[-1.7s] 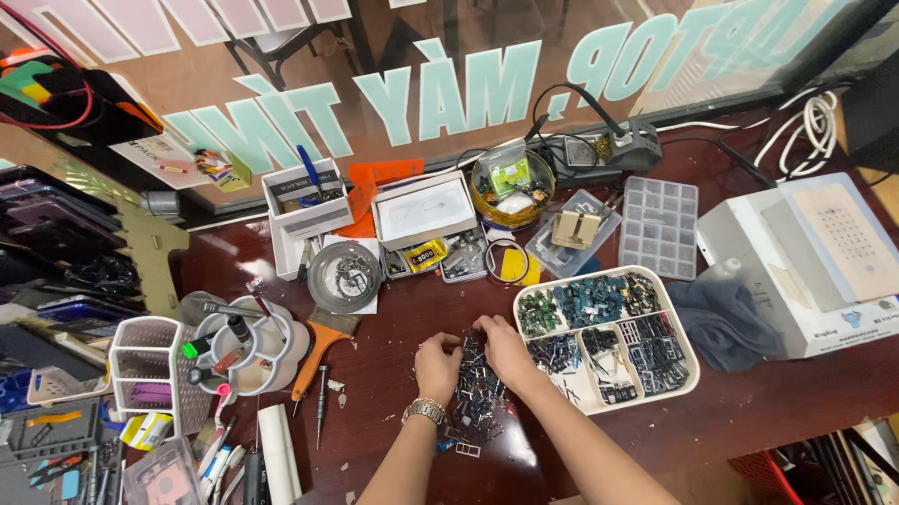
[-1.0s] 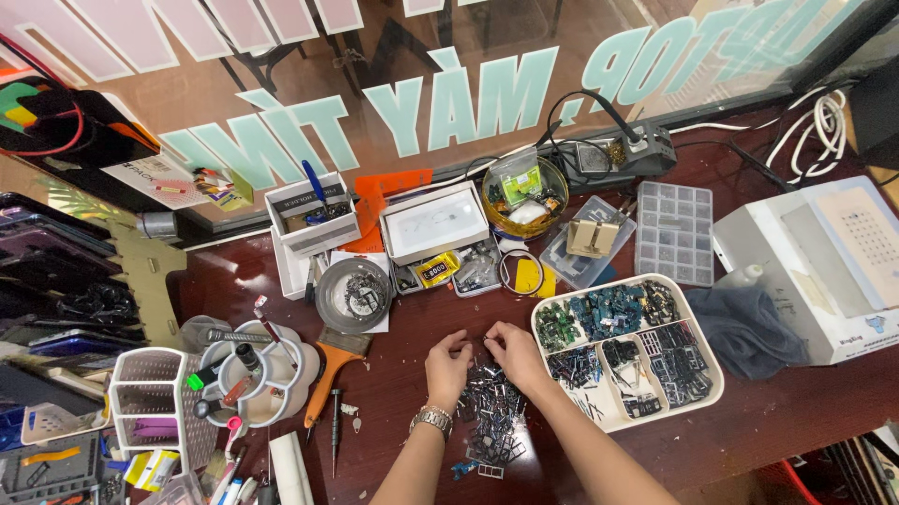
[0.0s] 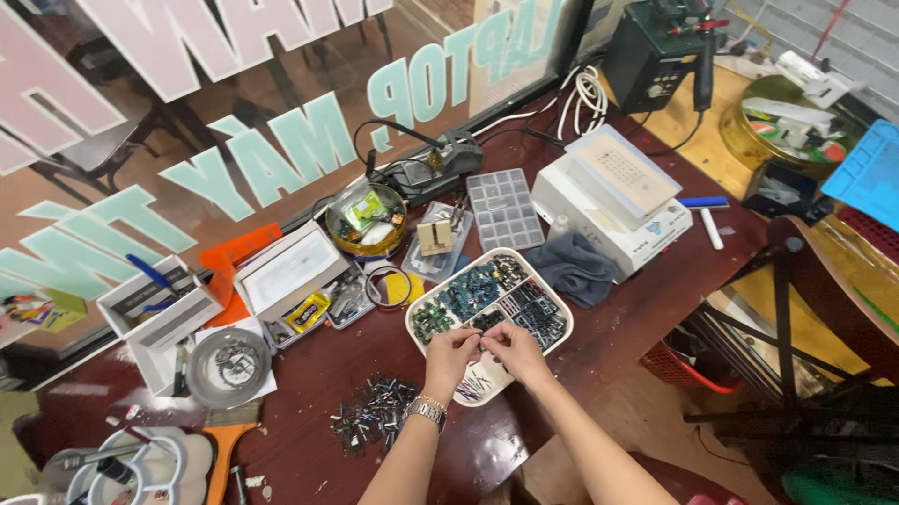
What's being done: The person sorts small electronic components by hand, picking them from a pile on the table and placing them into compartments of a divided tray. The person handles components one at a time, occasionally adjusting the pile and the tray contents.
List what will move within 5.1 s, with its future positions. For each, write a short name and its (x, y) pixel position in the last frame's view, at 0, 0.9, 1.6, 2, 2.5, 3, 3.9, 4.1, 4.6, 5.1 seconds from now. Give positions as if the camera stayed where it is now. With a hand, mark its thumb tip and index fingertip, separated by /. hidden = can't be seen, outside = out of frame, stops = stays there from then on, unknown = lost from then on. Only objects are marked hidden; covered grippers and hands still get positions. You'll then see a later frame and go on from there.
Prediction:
pile of small electronic components: (374, 414) (374, 414) (374, 414) (374, 414) (374, 414) (382, 442) (383, 421) stops
left hand: (476, 337)/(478, 333) (524, 343)/(526, 330) (409, 367)/(412, 358) (352, 412)/(348, 409) (358, 399)/(350, 396) (373, 409)/(363, 406) (379, 374)/(382, 367) (388, 366)/(390, 360) (452, 354)/(453, 349) (518, 325)/(516, 316)
right hand: (483, 342)/(486, 342) (539, 336)/(546, 332) (438, 366)/(438, 361) (411, 400)/(405, 387) (397, 402)/(393, 391) (382, 401)/(381, 377) (395, 362)/(395, 360) (411, 356)/(405, 346) (466, 358)/(465, 347) (545, 315)/(548, 310)

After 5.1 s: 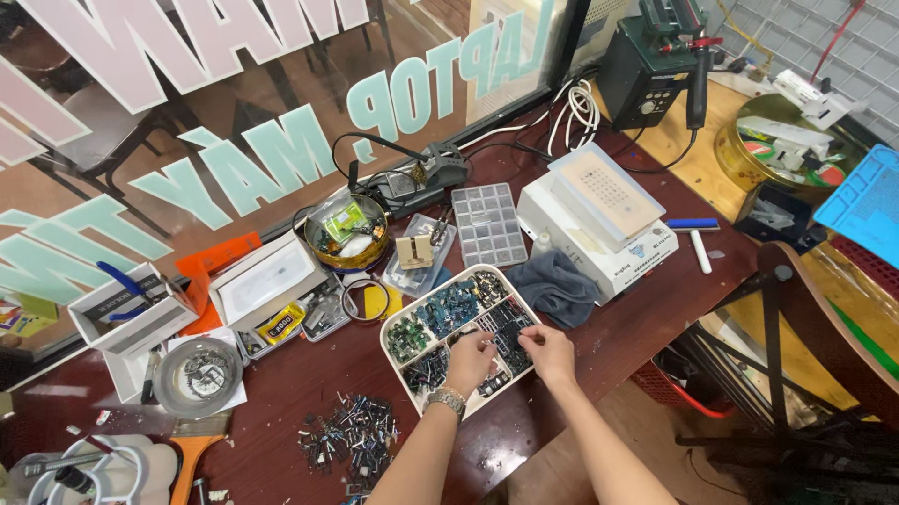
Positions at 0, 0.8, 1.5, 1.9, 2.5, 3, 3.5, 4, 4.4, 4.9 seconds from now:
pile of small electronic components: (351, 438) (351, 438) (340, 459) (332, 458) (331, 452) (342, 451) stops
left hand: (493, 347)/(492, 338) (425, 357)/(424, 346) (331, 449)/(322, 432) (347, 489)/(337, 469) (336, 480)/(329, 456) (327, 452)/(326, 443) (336, 462)/(324, 455) (329, 431)/(329, 429) (315, 435)/(313, 432) (323, 457)/(310, 453)
right hand: (521, 339)/(524, 333) (433, 359)/(434, 355) (364, 427)/(362, 404) (360, 434)/(355, 415) (354, 467)/(346, 444) (349, 442)/(354, 440) (364, 428)/(370, 433) (360, 422)/(363, 422) (343, 409)/(345, 408) (351, 424)/(349, 426)

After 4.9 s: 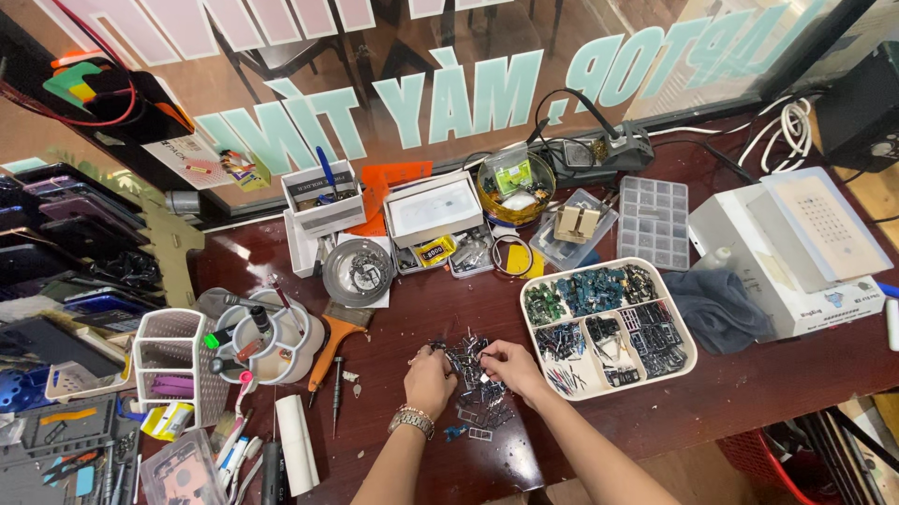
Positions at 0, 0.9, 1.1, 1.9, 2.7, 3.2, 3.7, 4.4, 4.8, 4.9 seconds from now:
left hand: (453, 378)/(444, 370) (460, 376)/(453, 363) (470, 366)/(466, 352) (574, 342)/(573, 339) (653, 337)/(656, 316) (612, 316)/(615, 307) (471, 344)/(469, 332) (457, 347)/(458, 338) (456, 337)/(455, 331) (460, 334)/(468, 330)
right hand: (483, 360)/(480, 361) (472, 366)/(467, 355) (477, 357)/(476, 347) (583, 339)/(580, 332) (685, 329)/(685, 323) (624, 320)/(626, 312) (505, 353)/(502, 341) (468, 345)/(472, 326) (474, 345)/(479, 339) (471, 341)/(474, 334)

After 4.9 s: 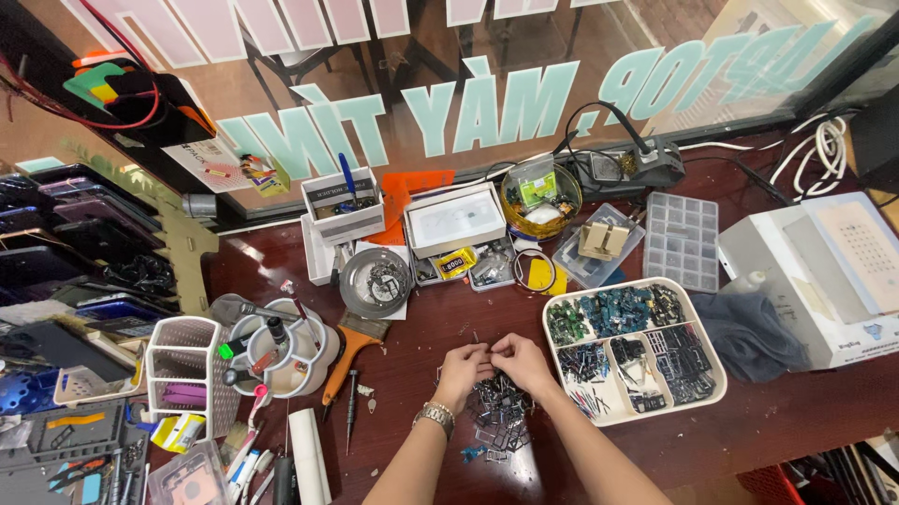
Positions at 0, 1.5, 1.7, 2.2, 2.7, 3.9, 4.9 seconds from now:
left hand: (481, 349)/(489, 344) (556, 347)/(562, 346) (574, 339)/(574, 344) (496, 342)/(491, 341) (471, 345)/(464, 341) (485, 339)/(487, 341) (561, 340)/(561, 345)
right hand: (493, 357)/(495, 349) (573, 354)/(572, 349) (593, 348)/(588, 342) (542, 347)/(542, 341) (508, 353)/(513, 351) (490, 340)/(489, 343) (600, 348)/(603, 343)

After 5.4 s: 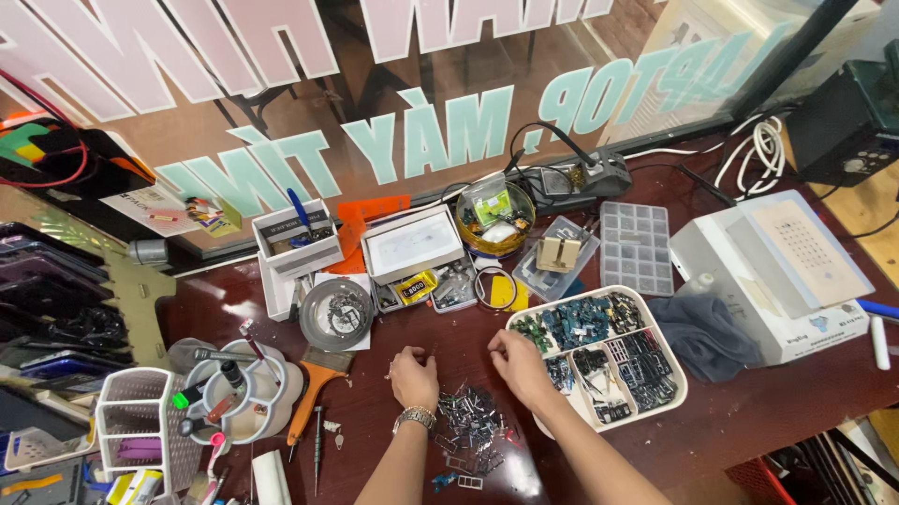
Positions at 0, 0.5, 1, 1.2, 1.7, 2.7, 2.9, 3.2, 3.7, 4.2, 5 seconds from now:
left hand: (431, 357)/(421, 354) (446, 361)/(441, 359) (529, 348)/(525, 342) (578, 360)/(581, 354) (592, 377)/(592, 373) (452, 393)/(439, 390) (448, 390)/(437, 384) (432, 389)/(428, 385) (426, 398)/(425, 392) (435, 404)/(437, 396) (433, 392)/(443, 390)
right hand: (495, 355)/(496, 349) (453, 356)/(454, 350) (536, 353)/(540, 352) (585, 365)/(589, 363) (616, 370)/(615, 367) (490, 403)/(493, 400) (481, 404)/(483, 402) (462, 407)/(462, 394) (460, 406)/(467, 397) (458, 407)/(463, 397) (456, 390)/(456, 384)

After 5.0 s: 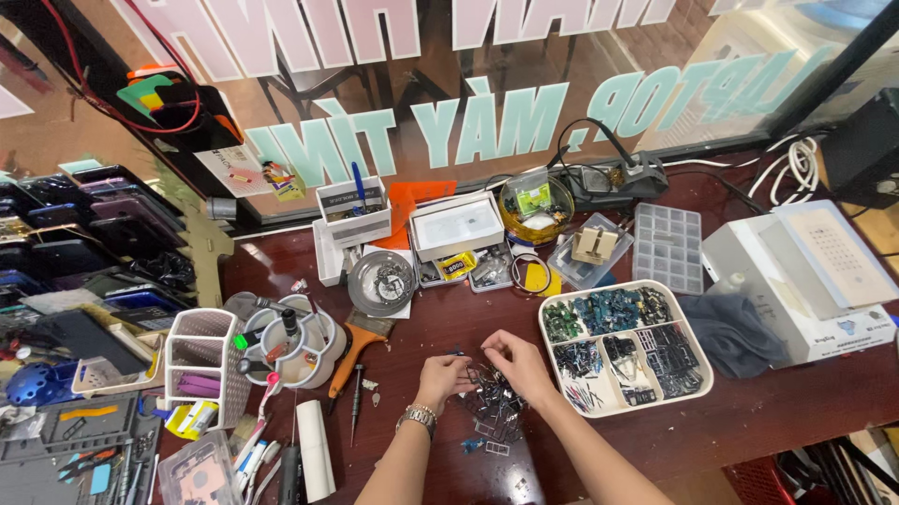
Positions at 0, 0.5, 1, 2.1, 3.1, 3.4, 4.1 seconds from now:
left hand: (463, 359)/(471, 359) (511, 344)/(517, 347) (571, 341)/(573, 337) (661, 339)/(664, 317) (670, 344)/(673, 317) (669, 340)/(671, 313) (519, 346)/(517, 338)
right hand: (488, 354)/(489, 349) (527, 361)/(529, 356) (580, 356)/(585, 343) (691, 327)/(694, 321) (703, 325)/(694, 315) (696, 327)/(699, 318) (550, 357)/(546, 347)

